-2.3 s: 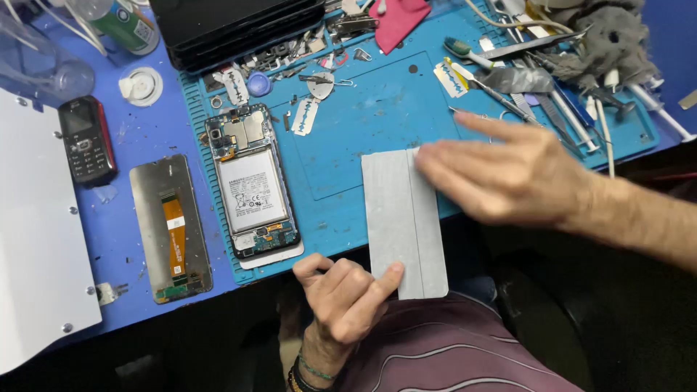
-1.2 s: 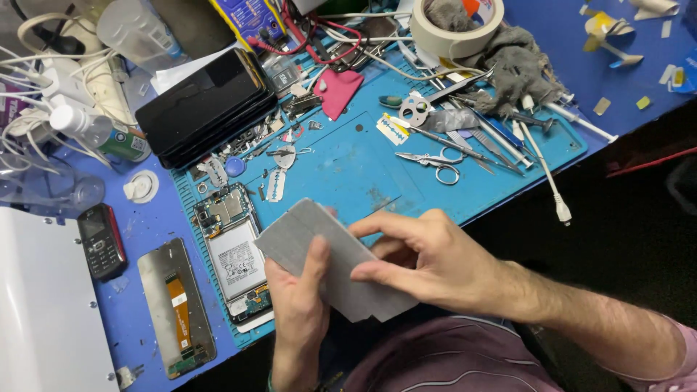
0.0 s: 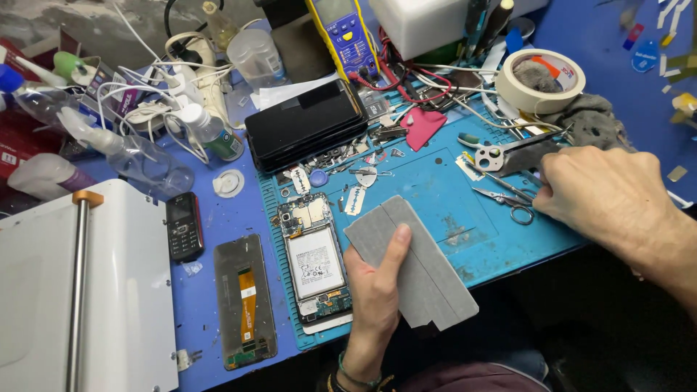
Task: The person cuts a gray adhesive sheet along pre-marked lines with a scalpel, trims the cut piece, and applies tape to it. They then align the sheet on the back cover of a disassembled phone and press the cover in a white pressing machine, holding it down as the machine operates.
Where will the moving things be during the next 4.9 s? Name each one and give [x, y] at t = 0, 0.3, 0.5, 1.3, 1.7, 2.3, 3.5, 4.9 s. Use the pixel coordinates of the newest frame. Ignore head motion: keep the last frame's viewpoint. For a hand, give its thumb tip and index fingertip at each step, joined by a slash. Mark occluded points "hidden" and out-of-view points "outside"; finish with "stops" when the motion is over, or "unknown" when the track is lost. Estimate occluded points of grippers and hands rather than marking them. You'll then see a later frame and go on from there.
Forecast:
steel scalpel: [560, 186] [564, 186] [587, 156] [502, 270] [513, 288] [557, 160] [516, 182] [516, 182]
steel scalpel: [559, 188] [559, 188] [559, 188] [559, 188] [559, 188] hidden hidden [503, 255]
left hand: [401, 231]/[406, 220] [402, 233]/[408, 223] [403, 234]/[403, 221] [403, 229]/[399, 214] [413, 227]/[410, 214] [420, 230]/[413, 220] [418, 237]/[415, 225] [409, 233]/[400, 222]
right hand: [545, 198]/[568, 193] [582, 177]/[589, 167] [608, 144]/[623, 134] [503, 288]/[482, 270] [516, 307]/[486, 291] [541, 192]/[536, 176] [557, 189]/[566, 185] [505, 266]/[493, 256]

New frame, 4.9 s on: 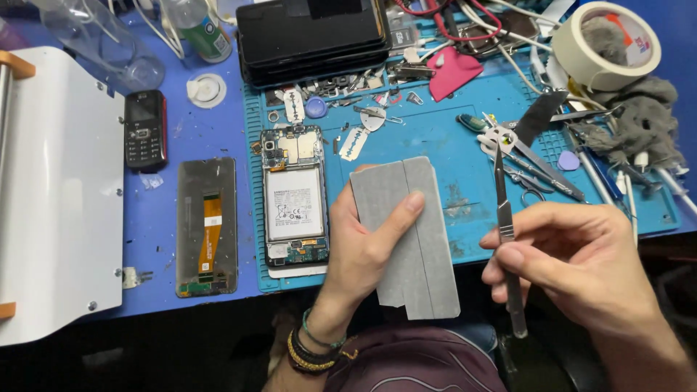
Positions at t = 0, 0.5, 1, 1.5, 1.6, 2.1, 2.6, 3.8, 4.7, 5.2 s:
phone screen covered in gray tape: [405, 238] [403, 243] [396, 249] [403, 262] [403, 262] [403, 268] stops
steel scalpel: [506, 237] [515, 244] [489, 177] [478, 188] [478, 189] [478, 198] [485, 194] [489, 200] [489, 213] [472, 219]
left hand: [414, 199]/[405, 182] [415, 201]/[386, 150] [407, 201]/[391, 155] [421, 208]/[417, 183] [421, 209]/[418, 183] [420, 201]/[420, 193] stops
right hand: [509, 251]/[496, 237] [511, 248]/[498, 238] [490, 181]/[480, 183] [468, 178]/[470, 184] [469, 180]/[471, 185] [468, 196]/[473, 187] [485, 186]/[489, 179] [483, 193]/[489, 183] [477, 211]/[483, 199] [456, 225]/[461, 205]

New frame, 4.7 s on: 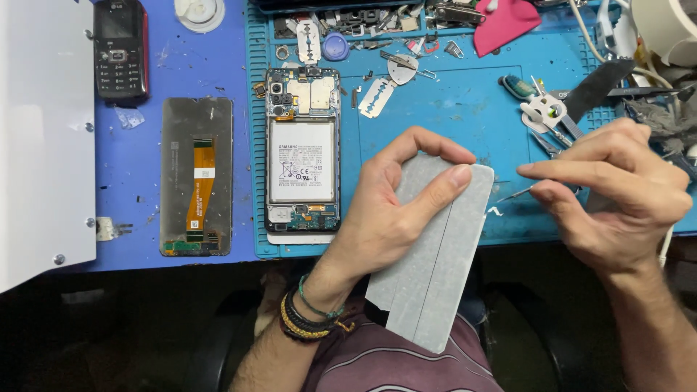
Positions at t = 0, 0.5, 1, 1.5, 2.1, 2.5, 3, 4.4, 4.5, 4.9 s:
steel scalpel: [534, 188] [516, 195] [532, 198] [510, 207] [521, 209] [512, 211] [500, 220] [511, 233] [514, 227] [503, 231]
left hand: [465, 175]/[464, 161] [463, 172]/[462, 159] [459, 166]/[456, 161] [459, 166]/[456, 161] [452, 160]/[451, 152] [449, 161]/[449, 157] [453, 163]/[452, 159] [467, 178]/[462, 170] [464, 172]/[458, 165] [463, 168]/[458, 161]
right hand: [522, 186]/[533, 172] [496, 200]/[509, 177] [522, 196]/[531, 179] [491, 213]/[502, 187] [502, 214]/[512, 195] [493, 212]/[505, 193] [487, 224]/[492, 204] [505, 241]/[501, 215] [506, 233]/[505, 207] [491, 237]/[495, 212]

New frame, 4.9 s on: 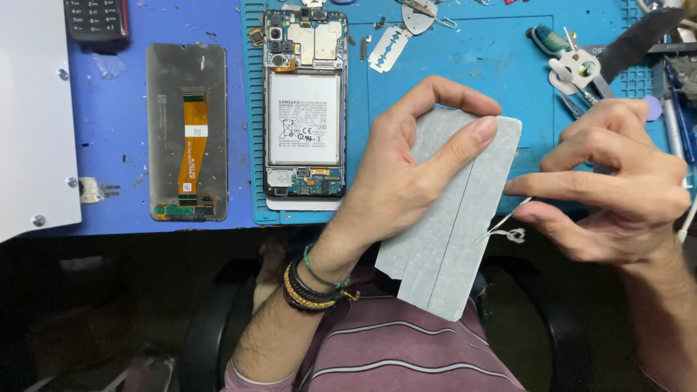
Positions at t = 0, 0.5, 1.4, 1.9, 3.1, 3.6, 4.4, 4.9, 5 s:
phone screen covered in gray tape: [448, 211] [449, 211] [446, 209] [441, 202] [442, 198] [436, 194] [434, 185] [441, 186] [440, 187]
steel scalpel: [526, 201] [523, 206] [524, 207] [541, 177] [535, 209] [520, 225] [521, 229] [531, 236] [521, 237]
left hand: [491, 129]/[483, 121] [489, 132]/[485, 124] [478, 120]/[475, 116] [469, 108]/[465, 107] [465, 105]/[467, 103] [454, 99]/[458, 96] [451, 95]/[451, 91] [456, 100]/[456, 95] [456, 99]/[455, 94]
right hand: [511, 208]/[519, 180] [508, 214]/[515, 186] [508, 215]/[514, 186] [530, 175]/[545, 158] [518, 212]/[531, 182] [504, 231]/[513, 204] [501, 233]/[511, 208] [513, 244]/[524, 209] [496, 246]/[509, 216]

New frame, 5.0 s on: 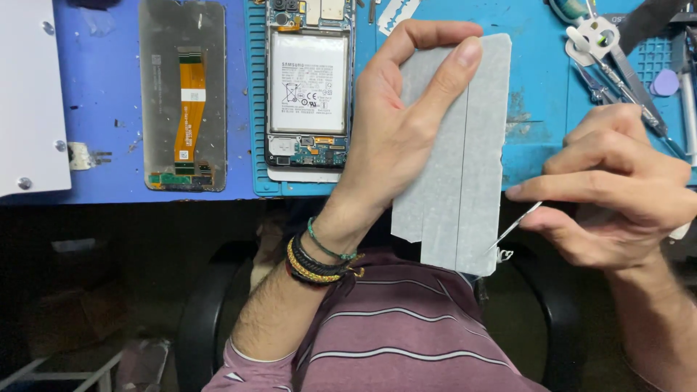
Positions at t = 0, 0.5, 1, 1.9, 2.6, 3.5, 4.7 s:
phone screen covered in gray tape: [451, 154] [442, 150] [453, 150] [450, 151] [461, 140] [466, 142] [485, 159]
steel scalpel: [536, 206] [557, 205] [533, 217] [542, 227] [592, 134] [593, 133] outside
left hand: [472, 52]/[470, 51] [457, 46]/[462, 45] [473, 53]/[473, 50] [458, 43]/[461, 44] [464, 43]/[463, 38] [465, 44]/[460, 32] [497, 38]/[486, 19]
right hand: [509, 217]/[524, 184] [548, 219]/[553, 194] [508, 227]/[520, 196] [523, 238]/[535, 213] [568, 169]/[592, 138] [644, 129]/[656, 118] outside

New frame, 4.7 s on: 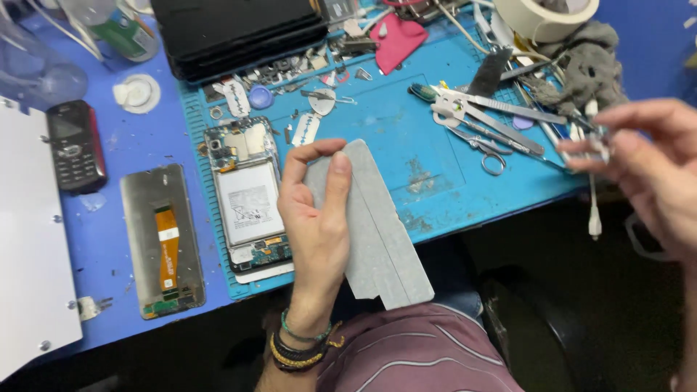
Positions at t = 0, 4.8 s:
phone screen covered in gray tape: [370, 225] [383, 197]
left hand: [341, 159]/[339, 148] [387, 222]/[390, 193]
right hand: [619, 136]/[611, 117] outside/[682, 211]

